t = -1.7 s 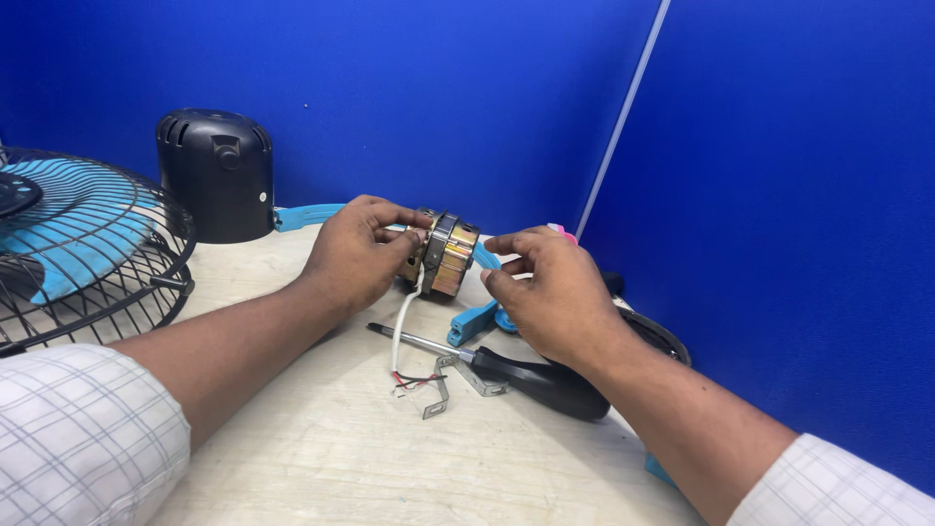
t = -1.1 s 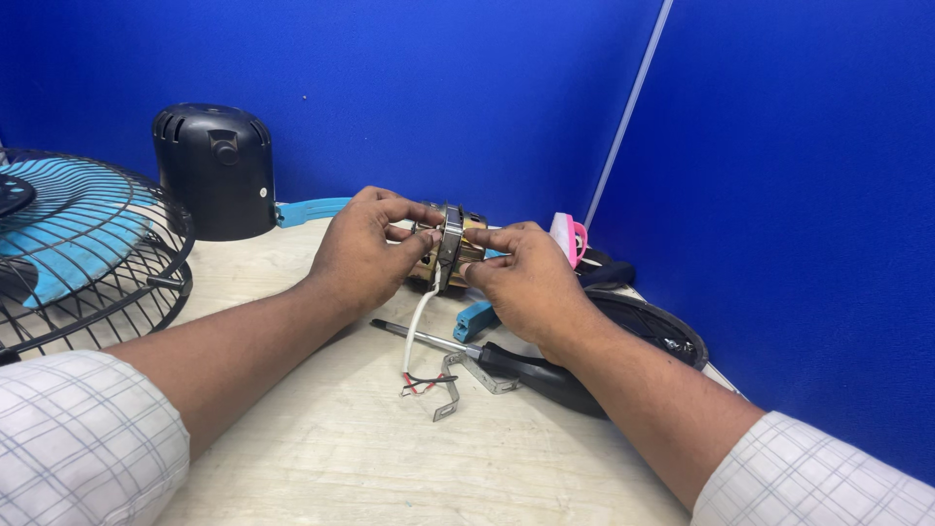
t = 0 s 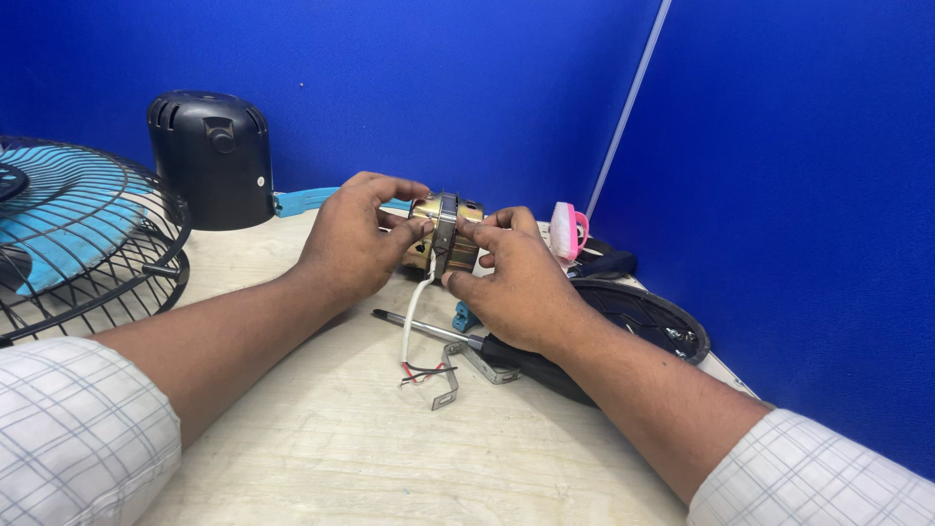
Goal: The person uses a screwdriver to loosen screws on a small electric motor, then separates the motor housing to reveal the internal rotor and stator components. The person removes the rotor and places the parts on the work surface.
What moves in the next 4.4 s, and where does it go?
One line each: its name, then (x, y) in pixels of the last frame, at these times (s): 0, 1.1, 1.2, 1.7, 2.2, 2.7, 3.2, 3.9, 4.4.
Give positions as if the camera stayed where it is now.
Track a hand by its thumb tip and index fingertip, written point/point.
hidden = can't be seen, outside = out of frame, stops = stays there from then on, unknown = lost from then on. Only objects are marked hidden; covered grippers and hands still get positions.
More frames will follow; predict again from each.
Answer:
left hand: (425, 227)/(423, 203) (422, 207)/(415, 196) (427, 203)/(412, 196) (432, 192)/(414, 173) (433, 195)/(426, 196) (433, 206)/(424, 191) (438, 194)/(424, 189) (437, 191)/(423, 191) (426, 190)/(429, 196)

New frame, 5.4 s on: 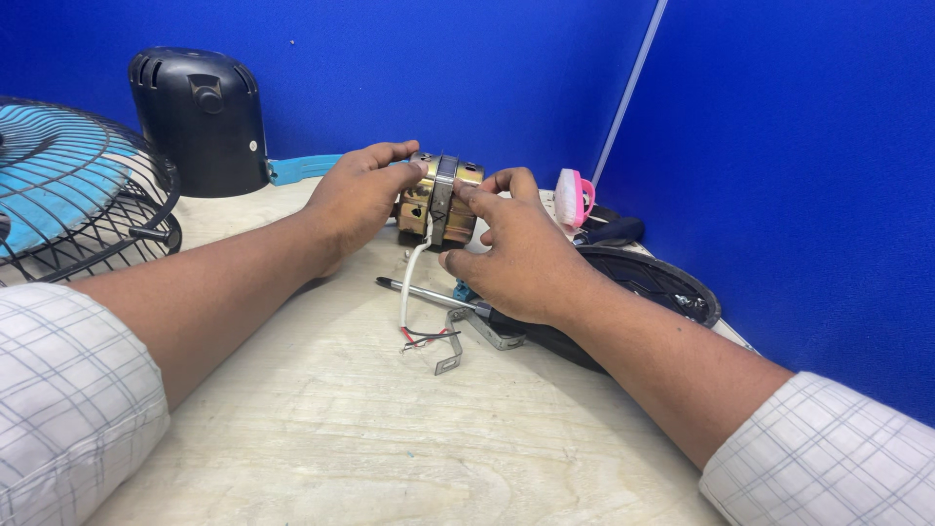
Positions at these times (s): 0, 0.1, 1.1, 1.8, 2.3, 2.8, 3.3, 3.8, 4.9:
motor stator with red windings and white cable: (441, 197) (442, 198) (449, 198) (450, 201) (464, 198) (419, 179) (423, 166) stops
brass front motor cover: (416, 196) (417, 197) (425, 195) (429, 197) (442, 189) (403, 171) (413, 155) stops
brass rear motor cover: (463, 203) (463, 204) (470, 202) (472, 206) (483, 217) (455, 195) (433, 182) (433, 182) hidden
long thin metal bolt: hidden hidden (470, 185) (472, 189) (489, 201) (519, 249) (494, 233) (493, 242) (478, 202)
left hand: (417, 168)/(417, 151) (417, 168)/(420, 150) (434, 175)/(421, 152) (439, 182)/(426, 152) (477, 214)/(433, 152) (417, 194)/(391, 144) (468, 236)/(497, 225) (467, 257)/(479, 243) (459, 204)/(462, 193)
right hand: (450, 265)/(464, 194) (446, 262)/(463, 193) (490, 230)/(476, 195) (483, 217)/(476, 187) (493, 208)/(495, 205) (521, 220)/(519, 221) (499, 237)/(500, 240) (500, 235)/(502, 243) (500, 204)/(495, 201)

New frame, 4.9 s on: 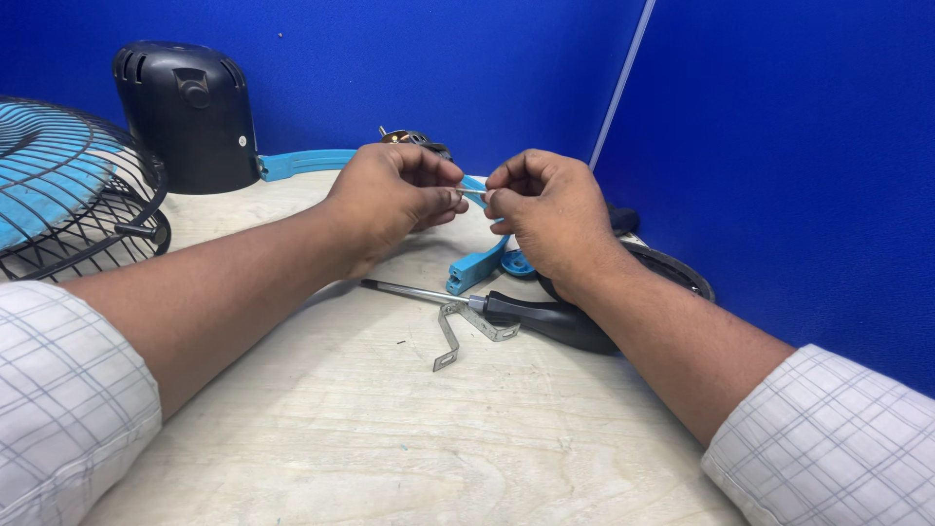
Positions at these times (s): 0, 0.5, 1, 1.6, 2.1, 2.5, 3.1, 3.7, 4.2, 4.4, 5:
long thin metal bolt: (472, 191) (470, 176) (478, 185) (472, 187) (482, 168) (479, 179) (479, 180) (475, 179) (480, 181) (482, 174) (477, 183)
left hand: (452, 194)/(455, 183) (442, 165)/(449, 167) (452, 178)/(455, 170) (457, 175)/(457, 165) (465, 194)/(469, 170) (467, 177)/(466, 178) (465, 182)/(471, 177) (470, 157)/(470, 184) (475, 169)/(468, 197) (483, 189)/(475, 196) (472, 179)/(463, 203)
right hand: (494, 193)/(488, 190) (485, 180)/(487, 182) (491, 170)/(494, 204) (480, 186)/(479, 217) (493, 166)/(482, 199) (490, 177)/(480, 206) (486, 180)/(480, 211) (489, 177)/(479, 209) (491, 175)/(484, 207) (496, 171)/(487, 203) (481, 178)/(476, 213)

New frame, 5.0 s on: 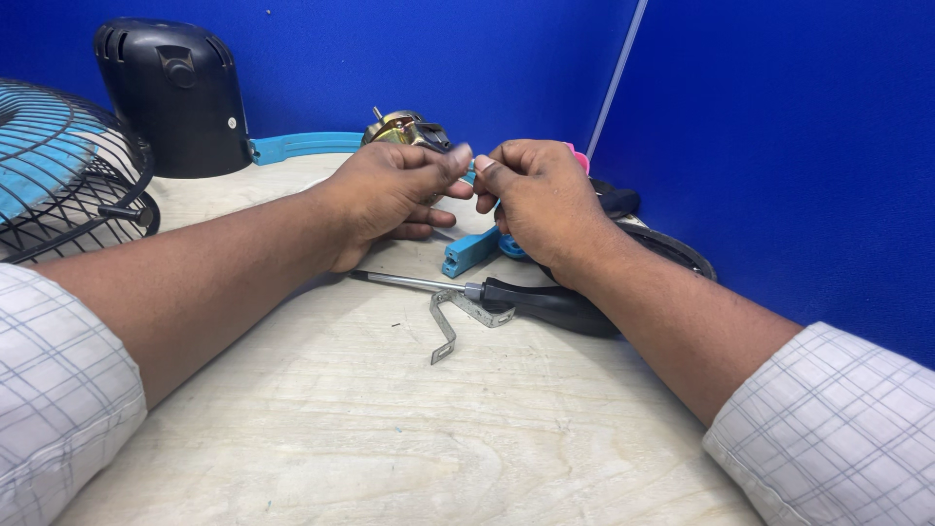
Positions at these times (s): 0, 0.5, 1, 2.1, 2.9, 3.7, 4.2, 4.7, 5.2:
motor stator with red windings and white cable: (412, 143) (412, 143) (412, 143) (412, 143) (412, 143) (411, 162) (417, 180) (406, 181) (405, 183)
brass front motor cover: (393, 129) (393, 129) (393, 129) (393, 129) (393, 129) (393, 135) (403, 149) (380, 121) (379, 123)
long thin metal bolt: (473, 164) (508, 205) (535, 221) hidden hidden hidden hidden hidden hidden
left hand: (468, 159)/(460, 185) (464, 184)/(465, 185) (518, 217)/(517, 210) (439, 188)/(437, 197) (369, 125)/(379, 100) (415, 168)/(373, 128) (434, 162)/(391, 117) (392, 110)/(338, 70) (394, 111)/(342, 70)
right hand: (477, 158)/(473, 195) (515, 198)/(518, 213) (547, 230)/(545, 238) (523, 208)/(524, 209) (501, 206)/(503, 198) (502, 202)/(504, 189) (499, 195)/(512, 176) stops

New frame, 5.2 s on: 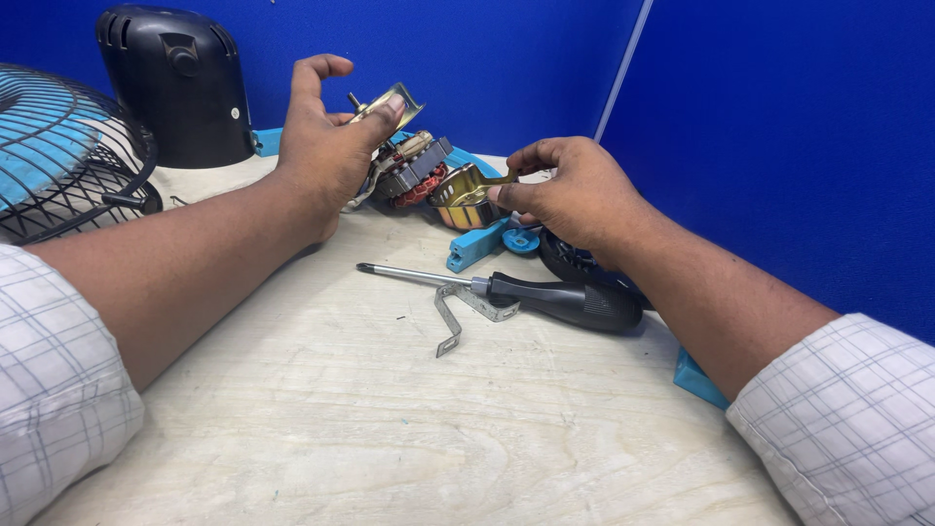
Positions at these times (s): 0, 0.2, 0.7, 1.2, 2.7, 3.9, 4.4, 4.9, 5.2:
motor stator with red windings and white cable: (411, 172) (412, 172) (414, 170) (392, 117) (443, 153) (455, 184) (461, 180) (475, 180) (469, 176)
brass front motor cover: (384, 115) (383, 117) (396, 129) (350, 74) (412, 100) (349, 96) (360, 159) (351, 173) (351, 173)
brass rear motor cover: (469, 199) (468, 199) (469, 198) (472, 183) (446, 226) stops
blue rotor with steel shaft: hidden hidden hidden (410, 127) (459, 171) (487, 181) stops
left hand: (397, 108)/(346, 67) (407, 114)/(345, 70) (416, 172)/(366, 88) (389, 98)/(324, 56) (440, 130)/(391, 79) (393, 84)/(350, 91) (394, 196)/(349, 146) (411, 140)/(432, 124) (484, 191)/(464, 95)
right hand: (496, 195)/(512, 173) (496, 191)/(513, 170) (503, 188)/(516, 167) (501, 193)/(513, 179) (471, 187)/(484, 183) (518, 168)/(508, 182) (531, 169)/(517, 180) (531, 174)/(517, 188) (521, 170)/(511, 182)

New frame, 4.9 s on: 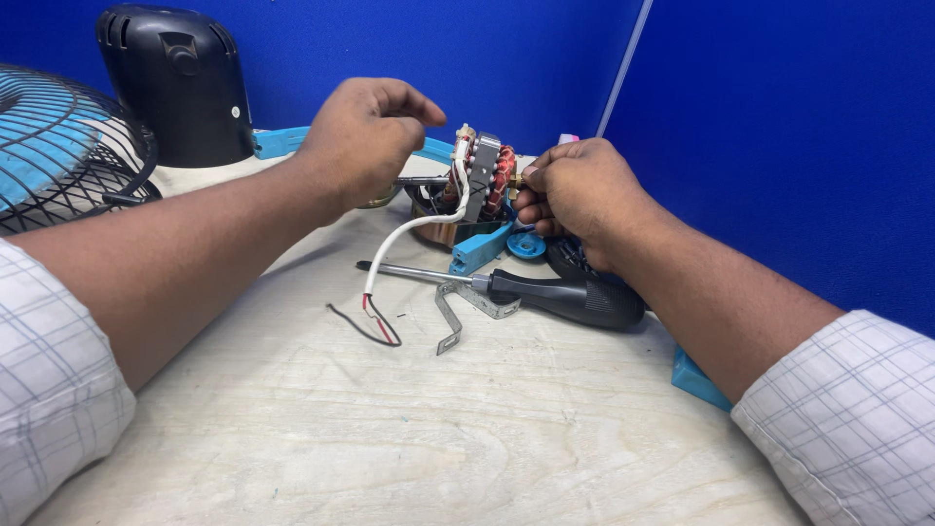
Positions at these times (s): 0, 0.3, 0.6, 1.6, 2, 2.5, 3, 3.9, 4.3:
motor stator with red windings and white cable: (479, 178) (472, 175) (466, 174) (394, 123) (360, 122) (341, 71) (342, 102) (289, 144) (226, 214)
blue rotor with steel shaft: (498, 181) (497, 181) (495, 179) (513, 155) (517, 155) (503, 160) stops
left hand: (415, 139)/(435, 123) (488, 190)/(467, 94) (491, 194)/(475, 135) (423, 135)/(419, 74) (380, 152)/(404, 82) (381, 89)/(380, 49) (367, 125)/(386, 71) (302, 175)/(352, 126) (226, 243)/(280, 193)
right hand: (535, 172)/(521, 187) (525, 169)/(515, 180) (511, 167)/(506, 173) (552, 140)/(545, 152) (555, 137)/(547, 149) (541, 138)/(533, 153) stops

